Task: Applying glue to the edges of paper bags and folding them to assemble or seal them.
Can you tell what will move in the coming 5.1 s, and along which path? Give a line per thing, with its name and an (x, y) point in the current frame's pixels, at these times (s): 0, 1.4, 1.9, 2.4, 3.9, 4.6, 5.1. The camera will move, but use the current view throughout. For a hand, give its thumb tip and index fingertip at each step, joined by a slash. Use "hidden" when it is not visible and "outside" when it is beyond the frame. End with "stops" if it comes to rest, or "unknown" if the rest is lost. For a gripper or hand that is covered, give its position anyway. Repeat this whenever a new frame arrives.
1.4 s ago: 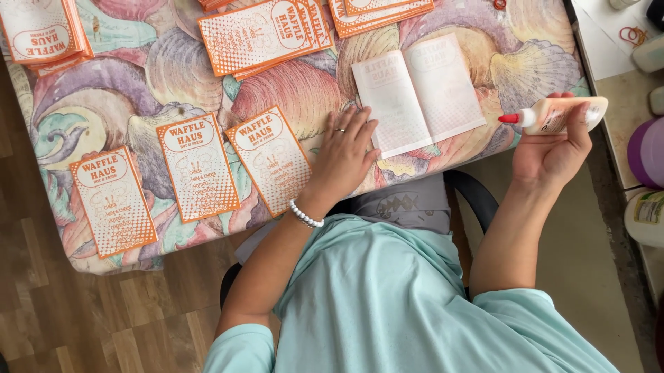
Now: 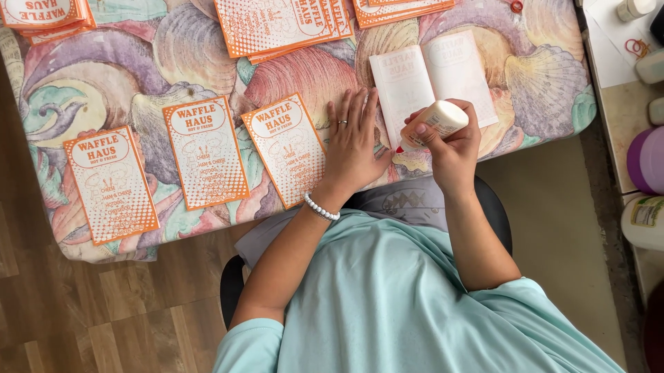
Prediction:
white glue bottle with red nozzle: (434, 124) (426, 105) (420, 106) (409, 85) (404, 3) (571, 89) (558, 91)
orange and white Waffle Haus paper bag: (433, 88) (431, 82) (429, 83) (429, 86) (415, 97) (435, 91) (432, 100)
left hand: (388, 154)/(374, 90) (392, 154)/(382, 104) (389, 154)/(381, 102) (389, 157)/(372, 99) (388, 142)/(370, 100) (407, 65)/(440, 12) (424, 68)/(438, 6)
right hand: (413, 126)/(438, 104) (405, 110)/(431, 89) (402, 111)/(426, 88) (391, 90)/(416, 67) (393, 8)/(405, 4) (561, 93)/(564, 81) (526, 100)/(562, 89)

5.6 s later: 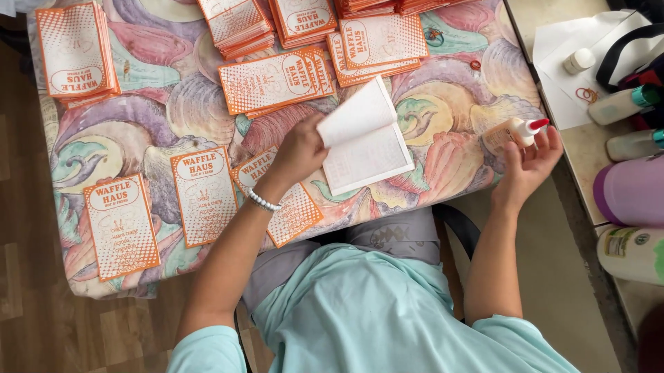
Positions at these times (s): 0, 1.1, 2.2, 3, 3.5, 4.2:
orange and white Waffle Haus paper bag: (365, 140) (369, 163) (370, 162) (369, 163) (370, 164) (390, 169)
left hand: (328, 148)/(330, 130) (350, 213)/(355, 204) (353, 219)/(355, 202) (353, 220)/(354, 202) (355, 217)/(356, 195) (382, 172)/(373, 134)
right hand: (509, 145)/(548, 129) (381, 190)/(377, 190) (375, 200)/(376, 192) (377, 205)/(376, 189) (389, 204)/(389, 189) (437, 172)/(440, 161)

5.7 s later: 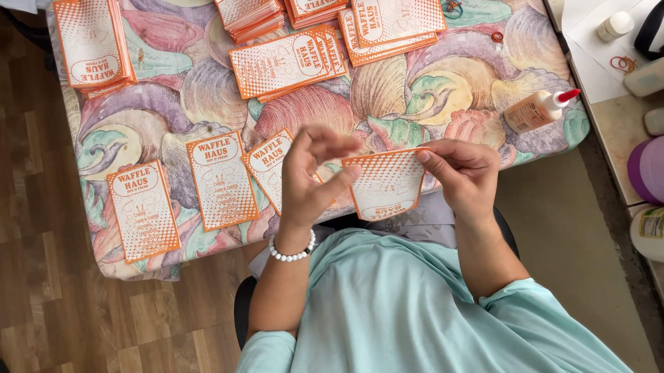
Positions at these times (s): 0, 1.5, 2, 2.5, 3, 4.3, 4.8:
orange and white Waffle Haus paper bag: (386, 183) (388, 178) (384, 180) (393, 184) (390, 178) (366, 164) (367, 169)
left hand: (365, 171)/(342, 139) (361, 171)/(312, 107) (386, 215)/(360, 116) (378, 176)/(352, 117) (361, 163)/(327, 116) (357, 156)/(351, 156) (327, 154)/(324, 157)
right hand: (418, 153)/(421, 151) (397, 165)/(424, 97) (393, 166)/(426, 98) (405, 170)/(454, 97) (461, 130)/(525, 66) (376, 156)/(379, 158) (406, 155)/(411, 159)

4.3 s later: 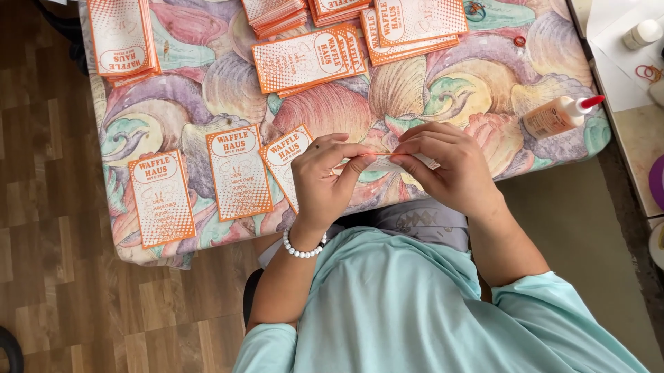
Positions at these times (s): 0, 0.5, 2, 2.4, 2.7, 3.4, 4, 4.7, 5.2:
orange and white Waffle Haus paper bag: (384, 162) (384, 167) (384, 157) (378, 164) (380, 164) (378, 146) (418, 90) (418, 40) (418, 40)
orange and white Waffle Haus paper bag: (288, 166) (288, 166) (288, 166) (288, 166) (288, 166) (288, 166) (288, 166) (286, 164) (404, 144)
left hand: (375, 153)/(369, 153) (346, 151)/(342, 153) (322, 150)/(319, 149) (315, 156)/(310, 154) (316, 149)/(312, 149) (304, 148)/(305, 149) (387, 181)/(367, 163) (315, 206)/(316, 205) (398, 175)/(387, 172)
right hand: (393, 154)/(396, 157) (423, 155)/(428, 158) (434, 148)/(468, 83) (431, 151)/(469, 85) (427, 149)/(488, 73) (471, 154)/(459, 79) (452, 105)/(450, 99) (409, 93)/(419, 68) (522, 112)/(599, 98)

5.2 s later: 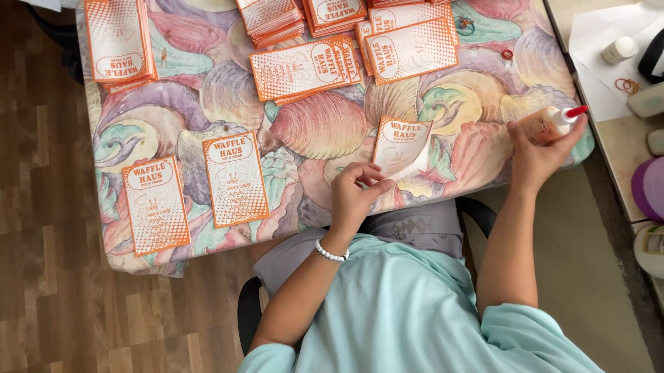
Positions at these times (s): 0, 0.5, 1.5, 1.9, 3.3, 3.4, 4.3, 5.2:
white glue bottle with red nozzle: (547, 124) (440, 144) (427, 150) (424, 149) (487, 224) (408, 191) (401, 187) (400, 187)
orange and white Waffle Haus paper bag: (402, 148) (404, 144) (390, 123) (394, 126) (383, 131) (383, 130) (378, 129) (376, 126)
left hand: (393, 182)/(382, 179) (373, 172)/(348, 152) (392, 188)/(385, 175) (369, 189)/(371, 183) (365, 196)/(368, 191) stops
right hand: (511, 123)/(582, 110) (419, 169)/(448, 140) (447, 143)/(441, 140) (440, 140)/(436, 138) (484, 240)/(521, 221) (393, 200)/(417, 176) (389, 188)/(410, 175) (389, 189)/(412, 175)

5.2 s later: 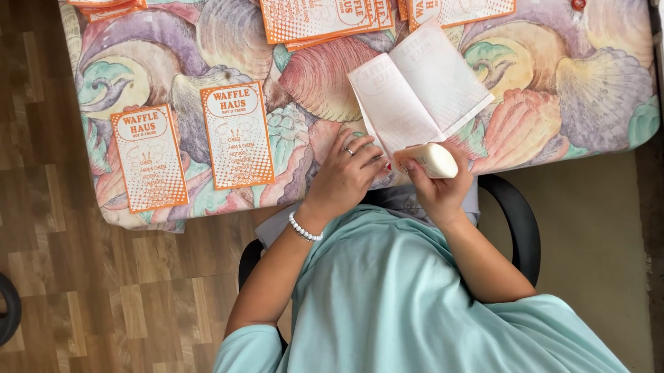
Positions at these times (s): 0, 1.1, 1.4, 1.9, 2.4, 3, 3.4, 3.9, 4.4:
white glue bottle with red nozzle: (426, 162) (463, 138) (482, 129) (504, 116) (521, 105) (586, 100) (518, 102) (530, 103) (525, 102)
left hand: (381, 168)/(388, 161) (380, 167)/(387, 162) (380, 167)/(387, 163) (382, 167)/(384, 162) (383, 166)/(385, 163) (402, 155)/(415, 154) (463, 176)/(453, 149) (472, 183)/(448, 138) (469, 189)/(447, 139)
right hand: (411, 162)/(440, 147) (452, 134)/(479, 123) (473, 124)/(500, 117) (497, 109)/(528, 97) (517, 95)/(539, 96) (617, 88)/(596, 80) (533, 82)/(515, 83) (537, 98)/(545, 93) (515, 97)/(543, 89)

